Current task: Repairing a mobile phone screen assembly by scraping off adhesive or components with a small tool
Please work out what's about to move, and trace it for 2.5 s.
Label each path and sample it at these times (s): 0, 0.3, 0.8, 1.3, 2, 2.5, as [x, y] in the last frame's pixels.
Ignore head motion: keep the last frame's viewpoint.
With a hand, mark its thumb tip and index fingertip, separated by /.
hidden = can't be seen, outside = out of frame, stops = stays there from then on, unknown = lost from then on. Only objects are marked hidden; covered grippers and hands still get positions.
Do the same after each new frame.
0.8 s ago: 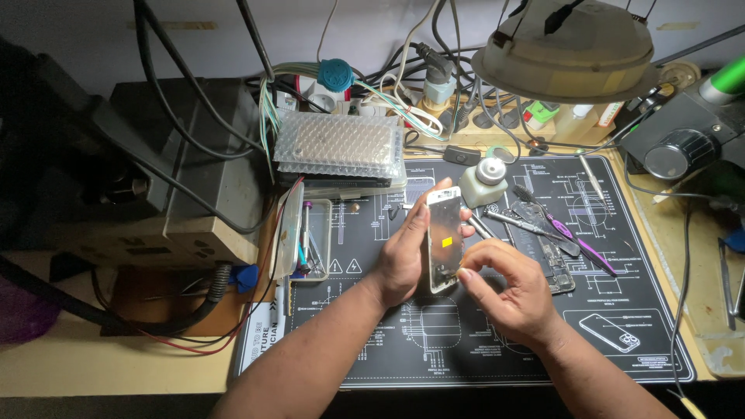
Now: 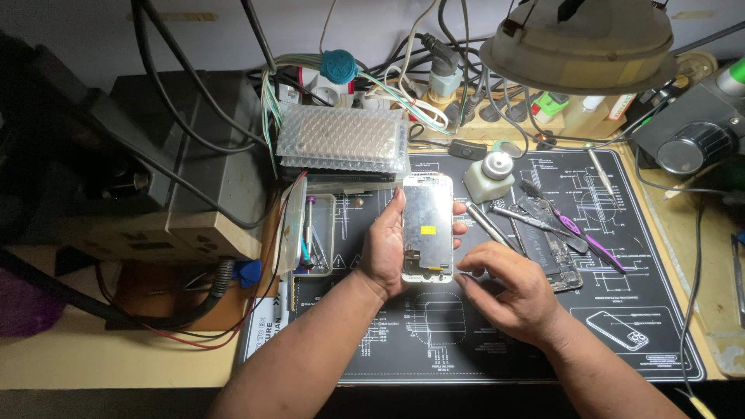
white phone screen assembly with yellow sticker: [427, 229] [434, 230] [449, 235] [387, 216] [370, 232] [369, 238]
left hand: [401, 189]/[449, 193] [411, 191]/[456, 195] [454, 216]/[453, 185] [376, 199]/[383, 196] [355, 218]/[361, 188] [359, 220]/[358, 207]
right hand: [456, 274]/[455, 269] [463, 266]/[457, 269] [467, 258]/[461, 266] [487, 244]/[480, 245] [481, 258]/[476, 261] [474, 267]/[470, 269]

